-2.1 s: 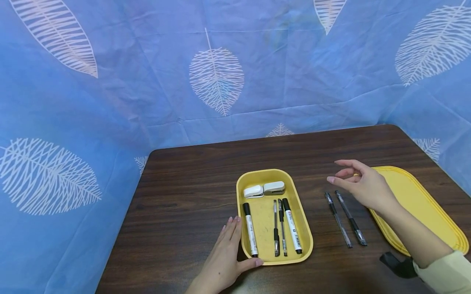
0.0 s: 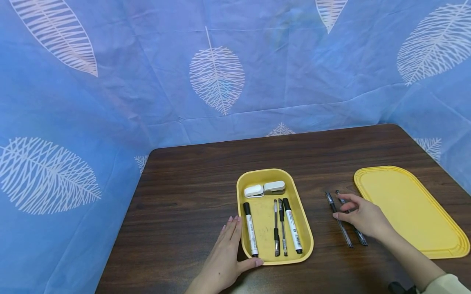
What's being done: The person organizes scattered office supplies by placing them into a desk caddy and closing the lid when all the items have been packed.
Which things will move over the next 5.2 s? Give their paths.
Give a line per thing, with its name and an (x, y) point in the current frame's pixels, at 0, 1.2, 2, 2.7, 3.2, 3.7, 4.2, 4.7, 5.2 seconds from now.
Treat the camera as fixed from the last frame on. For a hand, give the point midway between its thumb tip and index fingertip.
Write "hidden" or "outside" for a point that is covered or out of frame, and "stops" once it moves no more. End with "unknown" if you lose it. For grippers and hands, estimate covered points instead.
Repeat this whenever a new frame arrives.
clear gel pen with black grip: (339, 220) (338, 220) (338, 219) (338, 215) (330, 203) (320, 192) (307, 186) (295, 185) (284, 188)
right hand: (341, 205) (339, 209) (340, 210) (341, 206) (333, 195) (322, 183) (311, 179) (300, 179) (287, 180)

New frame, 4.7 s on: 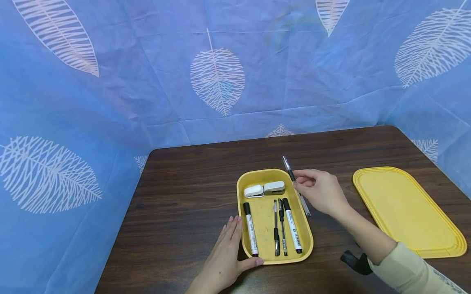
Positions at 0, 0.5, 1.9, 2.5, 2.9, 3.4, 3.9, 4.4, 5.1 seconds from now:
clear gel pen with black grip: (296, 185) (284, 188) (270, 203) (268, 210) (264, 216) (262, 220) (261, 223) (261, 226) (261, 227)
right hand: (300, 179) (287, 180) (273, 195) (271, 203) (267, 210) (265, 213) (264, 216) (263, 220) (263, 221)

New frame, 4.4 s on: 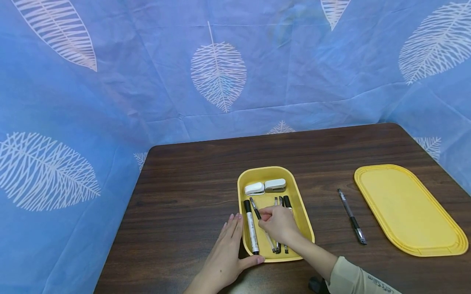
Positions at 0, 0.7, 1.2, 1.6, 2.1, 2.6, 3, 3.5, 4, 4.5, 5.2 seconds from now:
right hand: (264, 218) (264, 219) (264, 218) (263, 219) (263, 219) (263, 216) (265, 205) (265, 195) (266, 181) (270, 174) (293, 164)

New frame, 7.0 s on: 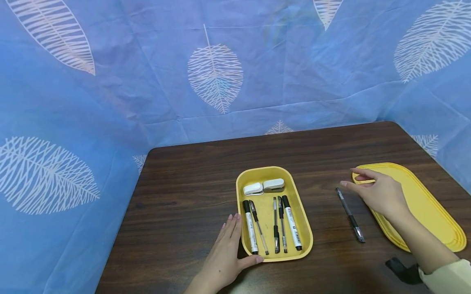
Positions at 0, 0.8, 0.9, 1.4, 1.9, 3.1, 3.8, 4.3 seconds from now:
right hand: (352, 177) (356, 198) (355, 200) (353, 206) (353, 207) (355, 209) (357, 208) (355, 204)

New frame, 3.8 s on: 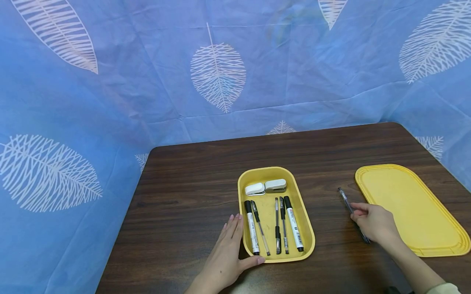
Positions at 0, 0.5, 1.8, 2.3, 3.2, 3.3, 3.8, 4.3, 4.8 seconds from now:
clear gel pen with black grip: (354, 215) (353, 210) (330, 189) (315, 184) (286, 187) (283, 189) (275, 197) (270, 206) (267, 212)
right hand: (360, 210) (358, 205) (334, 185) (319, 179) (291, 183) (288, 185) (279, 194) (273, 202) (270, 207)

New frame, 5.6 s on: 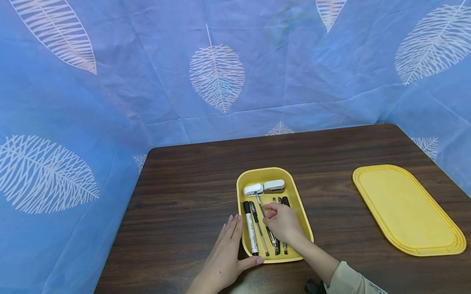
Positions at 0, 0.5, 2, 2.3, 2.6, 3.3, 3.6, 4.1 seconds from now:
right hand: (268, 214) (268, 215) (268, 217) (268, 217) (268, 216) (267, 213) (267, 208) (276, 182)

